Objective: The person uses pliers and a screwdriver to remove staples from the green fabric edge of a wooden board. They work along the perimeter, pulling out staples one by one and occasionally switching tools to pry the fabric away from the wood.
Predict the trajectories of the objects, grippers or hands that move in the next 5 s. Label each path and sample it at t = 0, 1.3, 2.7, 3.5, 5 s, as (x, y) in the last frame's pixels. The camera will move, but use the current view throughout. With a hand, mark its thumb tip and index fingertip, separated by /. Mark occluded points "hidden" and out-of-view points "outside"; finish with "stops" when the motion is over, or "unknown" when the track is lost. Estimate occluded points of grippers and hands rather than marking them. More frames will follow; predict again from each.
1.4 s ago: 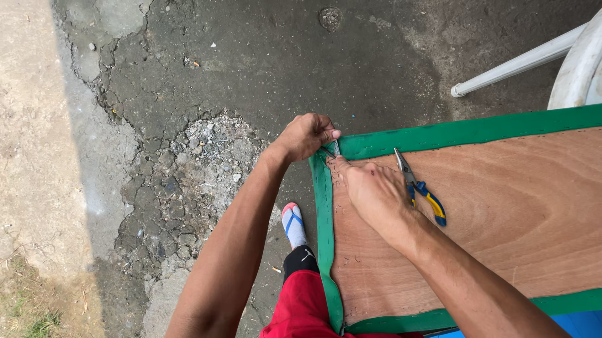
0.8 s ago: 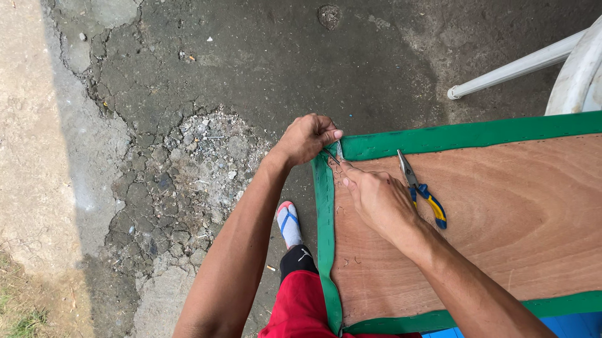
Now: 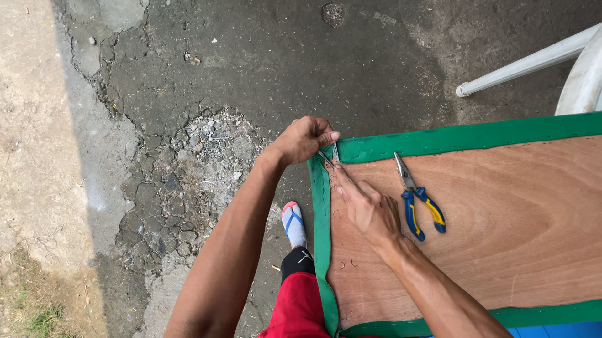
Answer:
blue and yellow needle-nose pliers: (412, 192) (414, 177) (325, 157) (420, 183) (408, 205)
bent screwdriver with dark handle: (333, 166) (346, 225) (346, 225) (346, 225) (350, 180)
wooden board with green fabric edge: (466, 230) (454, 217) (446, 214) (448, 213) (462, 230)
left hand: (339, 136)/(326, 144) (316, 147)/(317, 133) (308, 128)/(307, 129) (323, 164)/(296, 154) (340, 136)/(330, 144)
right hand: (340, 192)/(337, 168) (409, 192)/(418, 176) (343, 173)/(344, 158) (417, 202)/(434, 167) (367, 201)/(350, 170)

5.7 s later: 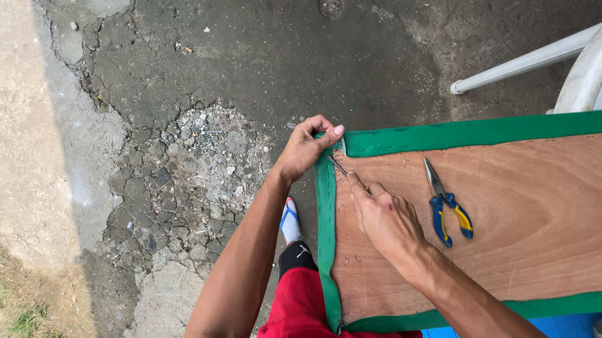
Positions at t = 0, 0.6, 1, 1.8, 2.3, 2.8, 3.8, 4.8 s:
blue and yellow needle-nose pliers: (441, 197) (441, 197) (441, 197) (441, 197) (441, 197) (441, 197) (441, 197) (354, 200)
bent screwdriver with dark handle: (350, 177) (349, 178) (348, 176) (344, 166) (346, 165) (363, 155) (405, 236) hidden
wooden board with green fabric edge: (466, 225) (465, 225) (462, 223) (453, 231) (456, 232) (456, 231) (469, 232) (467, 226)
left hand: (342, 130)/(335, 138) (339, 128)/(337, 135) (338, 128)/(342, 125) (305, 121)/(329, 124) (306, 120)/(330, 124) (304, 119)/(327, 124) (323, 156)/(308, 125) (332, 136)/(328, 129)
right hand: (358, 199)/(354, 174) (355, 200)/(353, 175) (357, 199)/(350, 172) (362, 183)/(342, 163) (361, 181)/(344, 163) (355, 168)/(359, 149) (398, 244)/(412, 217) (345, 214)/(322, 192)

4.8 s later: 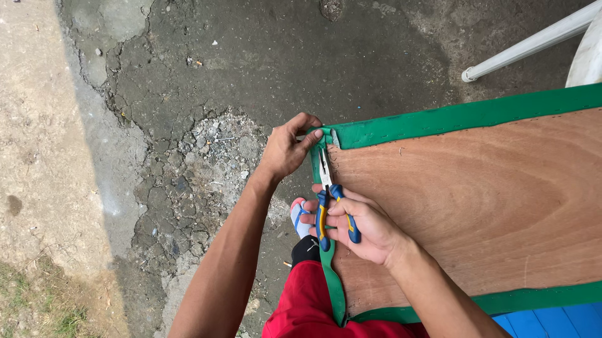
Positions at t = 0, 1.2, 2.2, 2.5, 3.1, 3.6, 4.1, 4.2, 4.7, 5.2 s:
blue and yellow needle-nose pliers: (330, 192) (441, 205) (471, 206) (473, 205) (471, 201) (477, 199) (480, 208) (477, 209) (474, 202) (474, 202)
bent screwdriver with dark handle: hidden (396, 235) (396, 235) (396, 235) (396, 235) (396, 235) (396, 235) (396, 235) (396, 235) (385, 256)
wooden board with green fabric edge: (468, 211) (470, 208) (471, 205) (468, 199) (455, 195) (460, 196) (494, 208) (499, 206) (547, 235) (582, 241)
left hand: (321, 132)/(318, 126) (346, 167)/(302, 136) (309, 132)/(307, 131) (316, 147)/(298, 124) (340, 314)/(324, 286) (346, 333)/(333, 287) outside/(335, 321) (348, 335)/(333, 317) (344, 336)/(332, 333) outside/(312, 315)
right hand: (334, 207)/(314, 188) (432, 227)/(437, 191) (450, 225)/(479, 199) (453, 223)/(480, 196) (451, 218)/(480, 195) (456, 215)/(487, 192) (454, 226)/(489, 195) (452, 229)/(487, 195) (438, 259)/(464, 225) (396, 286)/(401, 257)

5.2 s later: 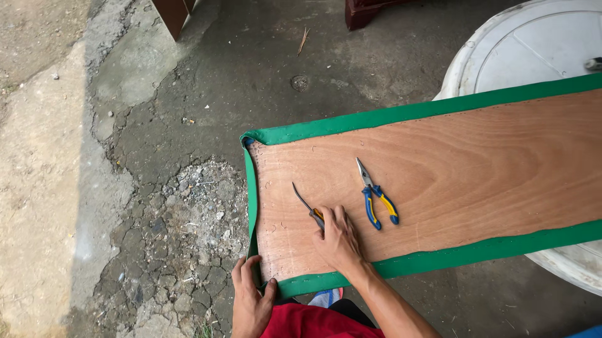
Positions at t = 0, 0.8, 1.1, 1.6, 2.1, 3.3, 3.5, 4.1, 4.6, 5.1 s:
bent screwdriver with dark handle: (314, 213) (318, 184) (330, 199) (344, 230) (300, 235) (290, 254) (289, 250) (288, 253) (301, 256) (297, 256)
wooden board with green fabric edge: (428, 183) (413, 151) (413, 145) (414, 153) (394, 163) (353, 161) stops
left hand: (272, 278)/(256, 256) (234, 159)/(225, 141) (254, 152)/(246, 130) (271, 202)/(263, 204) (278, 236)/(285, 231) (286, 238)/(293, 234) (286, 236)/(291, 234) (284, 239)/(287, 243) stops
right hand: (320, 230)/(323, 208) (312, 184)/(324, 180) (322, 196)/(334, 193) (337, 225)/(342, 224) (287, 243)/(305, 233) (260, 267)/(286, 255) (273, 260)/(290, 249) (271, 260)/(290, 251) (282, 268)/(301, 257) (282, 268)/(301, 257)

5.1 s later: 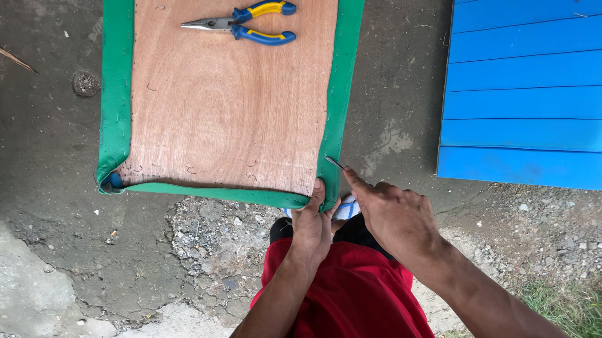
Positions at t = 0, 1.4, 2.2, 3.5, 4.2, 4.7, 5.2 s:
bent screwdriver with dark handle: (344, 170) (341, 167) (345, 166) (343, 168) (346, 148) (337, 151) (340, 149)
wooden board with green fabric edge: (234, 56) (235, 51) (237, 46) (235, 37) (234, 38) (230, 32) (235, 21)
left hand: (317, 185)/(317, 177) (319, 182)/(320, 178) (319, 183)/(320, 178) (317, 185)/(316, 177) (318, 184)/(317, 178) (309, 182)/(305, 177) (313, 184)/(310, 179)
right hand: (357, 194)/(348, 165) (356, 194)/(347, 163) (361, 194)/(351, 167) (348, 192)/(343, 164) (360, 175)/(351, 148) (345, 173)/(336, 144) (346, 173)/(344, 143)

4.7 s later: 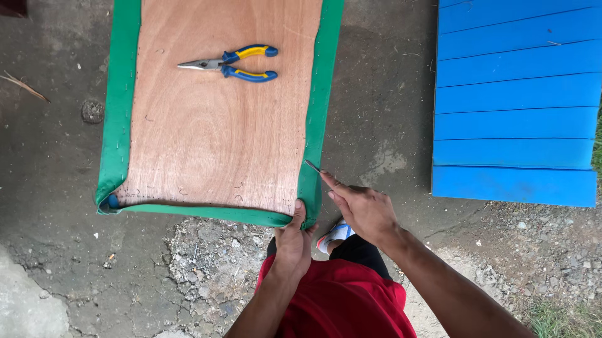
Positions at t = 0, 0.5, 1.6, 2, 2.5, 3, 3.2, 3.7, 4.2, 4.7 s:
bent screwdriver with dark handle: (322, 173) (325, 172) (321, 154) (325, 154) (327, 156) (326, 156) (328, 156) (326, 155) (334, 165) (341, 139)
wooden board with green fabric edge: (225, 68) (230, 58) (230, 59) (228, 57) (234, 57) (230, 57) (233, 58) (229, 56) (232, 59) (235, 61)
left hand: (297, 202)/(295, 197) (301, 204)/(299, 199) (304, 205)/(299, 199) (301, 204)/(299, 199) (306, 210)/(302, 205) (306, 209)/(294, 208) (306, 208)/(301, 205) (303, 208)/(301, 205) (306, 212)/(303, 207) (300, 208)/(303, 202)
right hand: (330, 194)/(321, 167) (331, 193)/(328, 166) (330, 178)/(325, 148) (337, 180)/(331, 155) (338, 183)/(330, 155) (345, 182)/(333, 156) (337, 181)/(329, 151) (341, 180)/(327, 149) (328, 179)/(334, 161) (348, 162)/(344, 141)

